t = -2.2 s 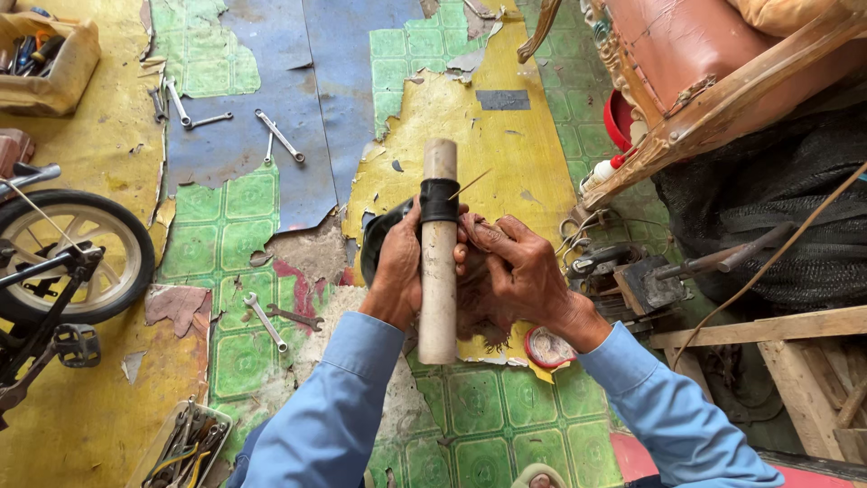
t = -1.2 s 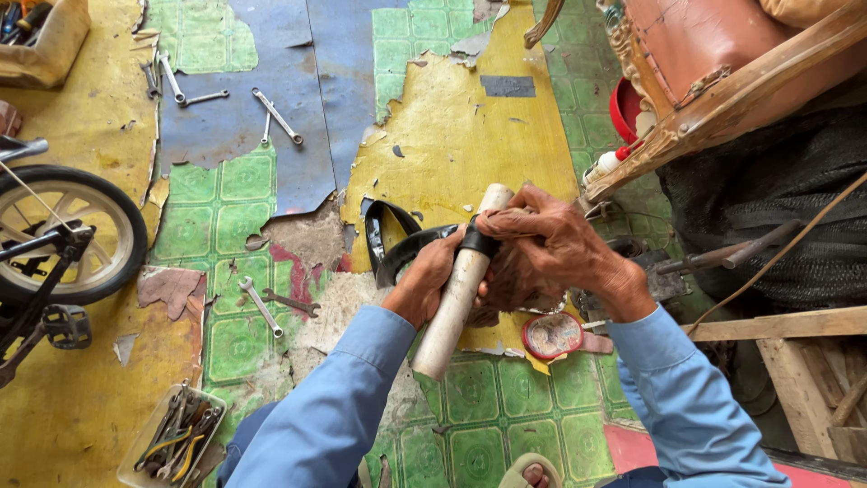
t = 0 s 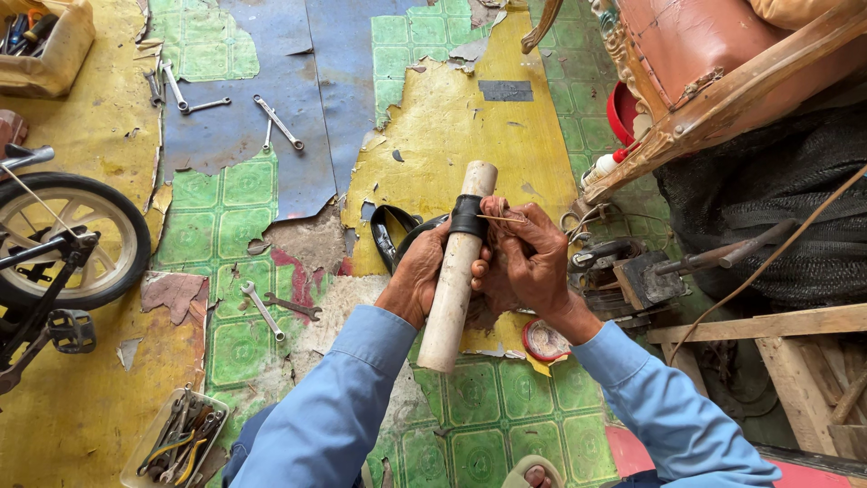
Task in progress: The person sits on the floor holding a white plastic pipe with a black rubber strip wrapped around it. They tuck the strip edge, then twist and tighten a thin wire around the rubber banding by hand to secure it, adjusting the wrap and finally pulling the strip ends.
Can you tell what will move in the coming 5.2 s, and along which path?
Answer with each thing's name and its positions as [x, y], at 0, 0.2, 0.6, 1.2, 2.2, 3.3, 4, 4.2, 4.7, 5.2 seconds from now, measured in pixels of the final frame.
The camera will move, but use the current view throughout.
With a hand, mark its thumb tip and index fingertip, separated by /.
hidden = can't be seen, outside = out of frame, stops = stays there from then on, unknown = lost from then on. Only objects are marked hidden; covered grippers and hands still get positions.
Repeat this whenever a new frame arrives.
white plastic pipe: [458, 266] [455, 263] [459, 261] [454, 258] [446, 253] [442, 252] [453, 259] [450, 256] [460, 267] [445, 250]
black rubber inner tube: [466, 217] [463, 213] [461, 211] [456, 206] [453, 205] [446, 203] [458, 209] [455, 206] [466, 224] [450, 201]
dirty reddish rag: [493, 278] [489, 282] [489, 283] [488, 279] [496, 264] [486, 265] [482, 265] [479, 265] [490, 260] [479, 272]
small thin stick: [500, 218] [490, 213] [469, 204] [460, 183] [454, 184] [445, 178] [452, 193] [452, 193] [471, 205] [449, 185]
left hand: [457, 212]/[482, 229] [447, 211]/[480, 224] [443, 208]/[479, 221] [441, 203]/[477, 220] [435, 201]/[464, 218] [434, 197]/[456, 212] [444, 203]/[473, 218] [443, 199]/[473, 215] [453, 206]/[478, 236] [428, 195]/[462, 217]
right hand: [502, 228]/[489, 204] [495, 234]/[486, 211] [487, 240]/[474, 216] [496, 237]/[481, 217] [505, 218]/[488, 211] [486, 211]/[477, 196] [485, 224]/[476, 211] [494, 228]/[480, 220] [488, 217]/[476, 201] [496, 226]/[483, 214]

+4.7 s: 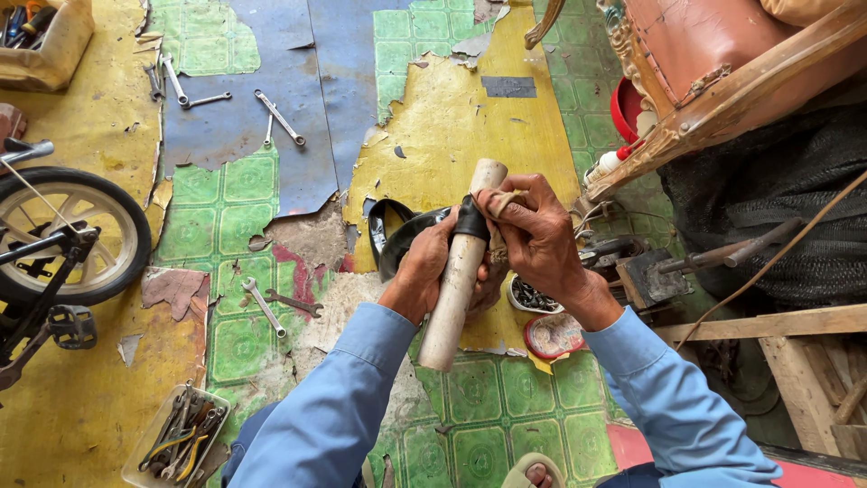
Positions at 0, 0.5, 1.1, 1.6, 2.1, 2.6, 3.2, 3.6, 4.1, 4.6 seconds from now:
white plastic pipe: [462, 264] [448, 247] [457, 255] [463, 263] [460, 262] [456, 255] [451, 252] [449, 253] stops
black rubber inner tube: [469, 221] [452, 198] [453, 203] [457, 214] [456, 214] [456, 208] [445, 206] stops
dirty reddish rag: [493, 258] [482, 269] [477, 269] [482, 273] [480, 277] [481, 277] [477, 279] stops
small thin stick: [474, 202] [451, 181] [489, 194] [502, 196] [498, 196] [496, 206] [493, 202] [490, 203] [477, 198] hidden
left hand: [455, 203]/[481, 233] [431, 191]/[465, 214] [437, 196]/[468, 222] [445, 200]/[463, 244] [442, 202]/[465, 238] [437, 197]/[467, 218] [426, 193]/[464, 219] [443, 190]/[462, 225] [428, 184]/[463, 218] [427, 187]/[465, 211]
right hand: [492, 214]/[479, 198] [499, 224]/[486, 211] [479, 242]/[456, 223] [485, 238]/[466, 214] [481, 235]/[468, 210] [480, 229]/[468, 202] [475, 240]/[459, 207] [470, 245]/[457, 211] [481, 240]/[469, 230] [478, 237]/[461, 218]

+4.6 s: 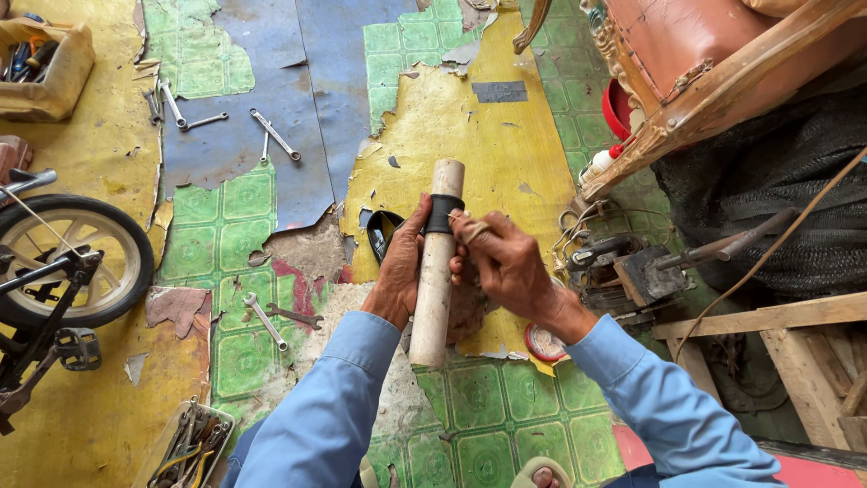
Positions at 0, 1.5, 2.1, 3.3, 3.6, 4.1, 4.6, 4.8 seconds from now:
white plastic pipe: [438, 263] [454, 272] [448, 266] [445, 249] [402, 235] [442, 270] [456, 284] [455, 285]
black rubber inner tube: [442, 214] [465, 229] [453, 218] [425, 212] [398, 197] [445, 225] [461, 242] [461, 241]
dirty reddish rag: [466, 287] [481, 284] [483, 280] [465, 280] [453, 259] [470, 273] [486, 279] [488, 278]
small thin stick: hidden [468, 210] [446, 202] [480, 231] [475, 224] [467, 214] [476, 224] [478, 221]
left hand: [419, 195]/[458, 218] [448, 202]/[479, 238] [427, 199]/[467, 232] [447, 207]/[456, 232] [378, 183]/[413, 206] [421, 205]/[459, 237] [447, 220]/[480, 253] [445, 220]/[478, 247]
right hand: [471, 243]/[453, 225] [490, 228]/[476, 209] [484, 217]/[478, 198] [470, 236]/[456, 230] [481, 241]/[472, 218] [470, 226]/[467, 207] [474, 224]/[474, 218] [475, 220]/[479, 219]

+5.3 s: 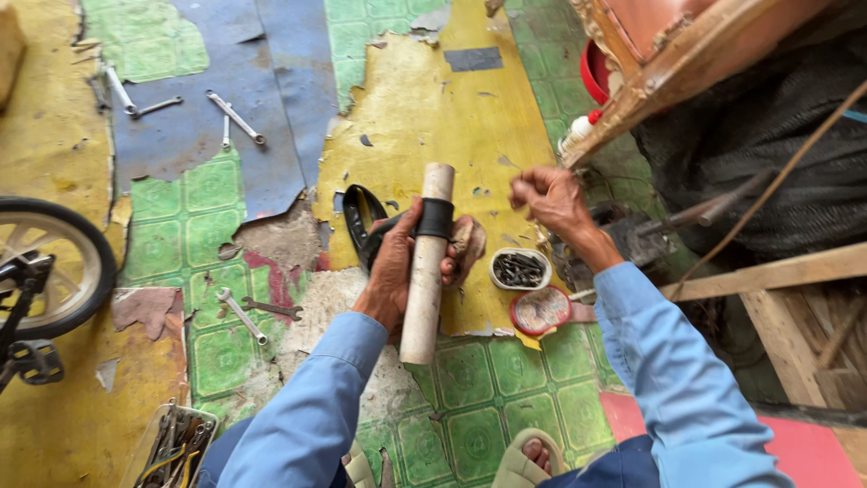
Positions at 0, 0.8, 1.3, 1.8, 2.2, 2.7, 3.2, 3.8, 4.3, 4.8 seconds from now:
white plastic pipe: [428, 263] [426, 263] [418, 252] [414, 245] [421, 248] [433, 254] [430, 258] [435, 256] [427, 258] [416, 247]
black rubber inner tube: [433, 218] [432, 219] [420, 207] [414, 199] [414, 202] [431, 208] [426, 214] [434, 208] [426, 211] [417, 198]
dirty reddish rag: [466, 248] [465, 248] [455, 241] [460, 236] [449, 244] [461, 255] [457, 262] [465, 256] [454, 269] [448, 267]
left hand: [411, 198]/[449, 227] [409, 198]/[450, 226] [394, 187]/[436, 217] [387, 180]/[430, 208] [397, 183]/[437, 215] [414, 189]/[443, 217] [420, 191]/[440, 216] [417, 190]/[444, 226] [417, 192]/[440, 216] [396, 180]/[426, 207]
right hand: [514, 181]/[510, 188] [526, 260]/[516, 252] [494, 200]/[472, 218] [472, 203]/[468, 199] [429, 220]/[432, 195] [452, 203]/[440, 191] [448, 218]/[430, 211] [460, 202]/[444, 190] [444, 225]/[428, 214] [441, 227]/[422, 218]

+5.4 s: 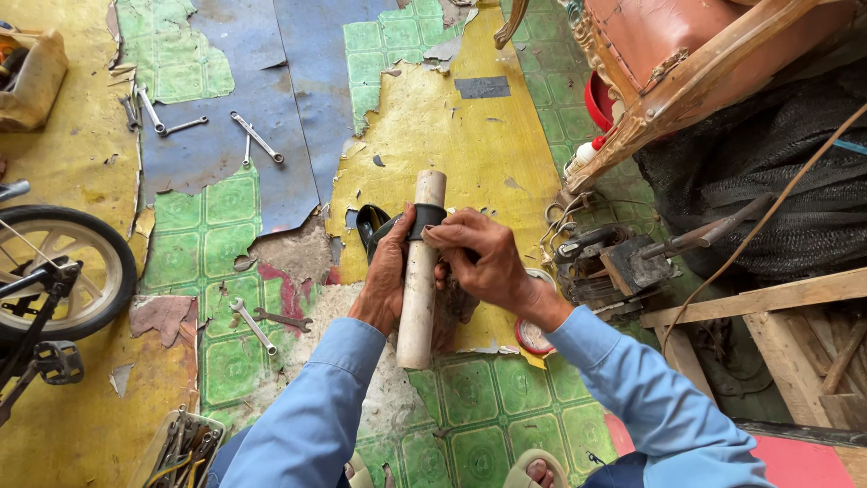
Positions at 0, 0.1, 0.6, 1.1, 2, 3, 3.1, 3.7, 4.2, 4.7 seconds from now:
white plastic pipe: [421, 268] [421, 266] [420, 264] [427, 267] [432, 271] [402, 248] [414, 251] [430, 266] [418, 264] [405, 254]
black rubber inner tube: [425, 222] [424, 220] [422, 217] [426, 217] [433, 230] [394, 201] [409, 204] [407, 224] [424, 221] [406, 210]
dirty reddish rag: [455, 282] [460, 278] [466, 258] [452, 281] [466, 283] [443, 259] [455, 253] [457, 259] [453, 281] [455, 292]
left hand: [404, 204]/[438, 230] [401, 202]/[435, 225] [396, 200]/[437, 221] [408, 200]/[445, 224] [417, 205]/[446, 230] [362, 187]/[417, 202] [379, 190]/[430, 210] [422, 220]/[442, 240] [402, 201]/[442, 230] [383, 189]/[429, 221]
right hand: [445, 243]/[433, 234] [452, 235]/[441, 229] [469, 207]/[467, 198] [442, 238]/[424, 220] [447, 225]/[436, 213] [453, 222]/[436, 213] [466, 212]/[453, 210] [453, 228]/[437, 208] [451, 253]/[441, 254] [468, 277]/[461, 273]

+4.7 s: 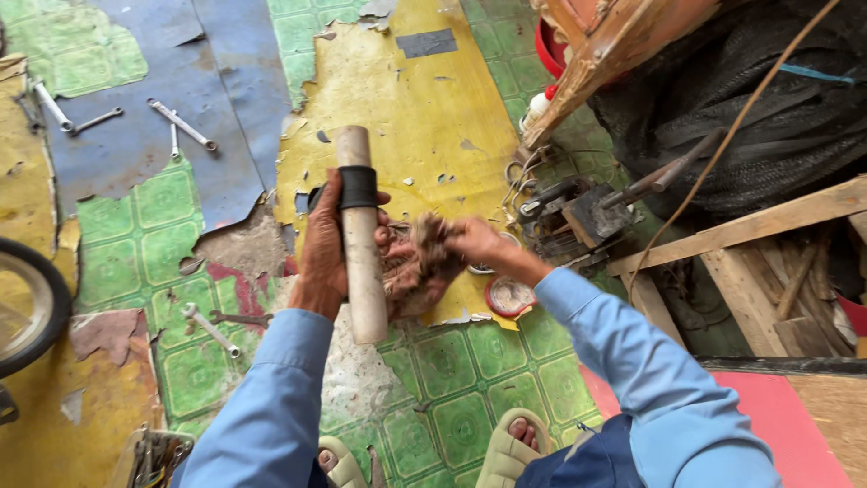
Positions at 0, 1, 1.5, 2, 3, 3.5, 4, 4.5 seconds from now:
white plastic pipe: [360, 235] [380, 239] [388, 240] [389, 240] [388, 241] [388, 244] [389, 238] [393, 238]
black rubber inner tube: [355, 187] [376, 192] [385, 196] [384, 192] [385, 193] [386, 197] [384, 188] [387, 187]
dirty reddish rag: [419, 267] [427, 316] stops
red-rimmed oval lid: [512, 294] [512, 294] [512, 294] [512, 294] [523, 294] [522, 291] [491, 280] [500, 280]
long thin white blade: [558, 267] [570, 266] [562, 274] [563, 275] [571, 273] [570, 267] [581, 271] [614, 271]
left hand: [326, 168]/[382, 196] [345, 173]/[396, 194] [359, 177]/[410, 205] [353, 174]/[409, 201] [355, 175]/[412, 202] [355, 180]/[401, 196] [351, 174]/[410, 201] [356, 169]/[415, 197]
right hand: [434, 248]/[426, 245] [563, 261]/[562, 272] [550, 255]/[557, 269] [551, 256]/[556, 264] [564, 253]/[561, 264] [553, 253]/[548, 260] [552, 253]/[553, 262] [572, 263]/[569, 268]

